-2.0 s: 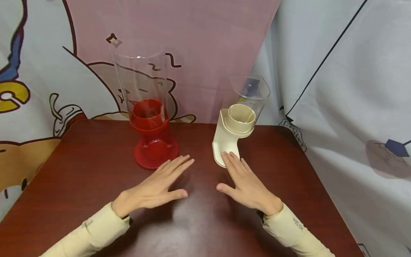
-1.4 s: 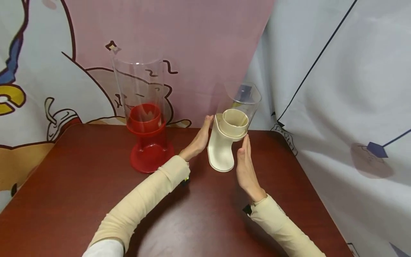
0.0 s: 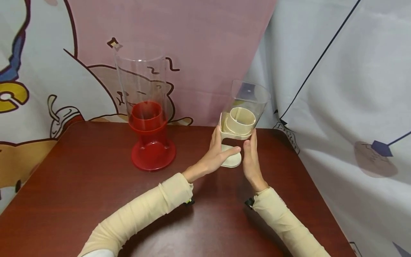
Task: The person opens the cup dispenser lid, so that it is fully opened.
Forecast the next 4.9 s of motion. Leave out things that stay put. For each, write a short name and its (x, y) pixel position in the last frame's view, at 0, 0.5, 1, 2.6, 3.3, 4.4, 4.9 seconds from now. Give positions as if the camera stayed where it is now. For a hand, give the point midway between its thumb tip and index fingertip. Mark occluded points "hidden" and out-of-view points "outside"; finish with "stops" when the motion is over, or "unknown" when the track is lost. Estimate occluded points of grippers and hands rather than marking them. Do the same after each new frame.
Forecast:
short clear dispenser lid: (246, 107) (243, 107) (246, 108) hidden (274, 138) (275, 144) (275, 144)
left hand: (232, 134) (230, 121) (234, 127) (233, 131) (230, 132) (234, 142) (228, 117)
right hand: (256, 133) (262, 110) (259, 99) unknown

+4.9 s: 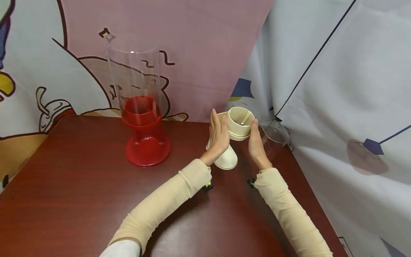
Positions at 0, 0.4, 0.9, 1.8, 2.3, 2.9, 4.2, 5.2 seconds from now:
red cup dispenser base: (145, 131) (145, 131) (145, 131) (145, 131) (145, 131) (142, 132) (144, 139) (148, 159)
tall clear dispenser lid: (135, 80) (135, 80) (135, 80) (135, 80) (135, 80) (135, 81) (136, 84) (142, 106)
left hand: (223, 113) (226, 108) (221, 111) (195, 162) (133, 138) (120, 115) (121, 122) (130, 125)
right hand: (255, 117) (255, 118) (256, 123) (221, 153) (194, 134) (163, 114) (167, 110) (160, 129)

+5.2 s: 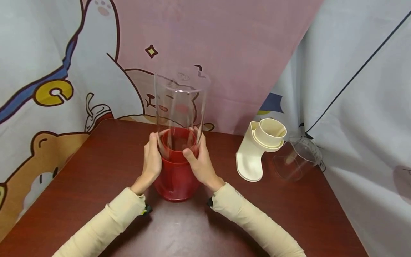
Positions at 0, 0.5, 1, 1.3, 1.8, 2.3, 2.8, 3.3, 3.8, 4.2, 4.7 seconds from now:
red cup dispenser base: (177, 165) (182, 190) (183, 193) (183, 191) (185, 192) (186, 191) stops
tall clear dispenser lid: (181, 114) (189, 136) (190, 139) (188, 138) (189, 140) (205, 139) (229, 117) (217, 126) (216, 137) stops
left hand: (166, 131) (169, 154) (174, 178) (181, 180) (182, 182) (182, 181) (183, 181) (183, 182) (183, 181) (183, 181) (171, 190)
right hand: (194, 137) (201, 166) (210, 148) (212, 115) (213, 121) (232, 119) (262, 75) (233, 102) (227, 123) (233, 128) (199, 143)

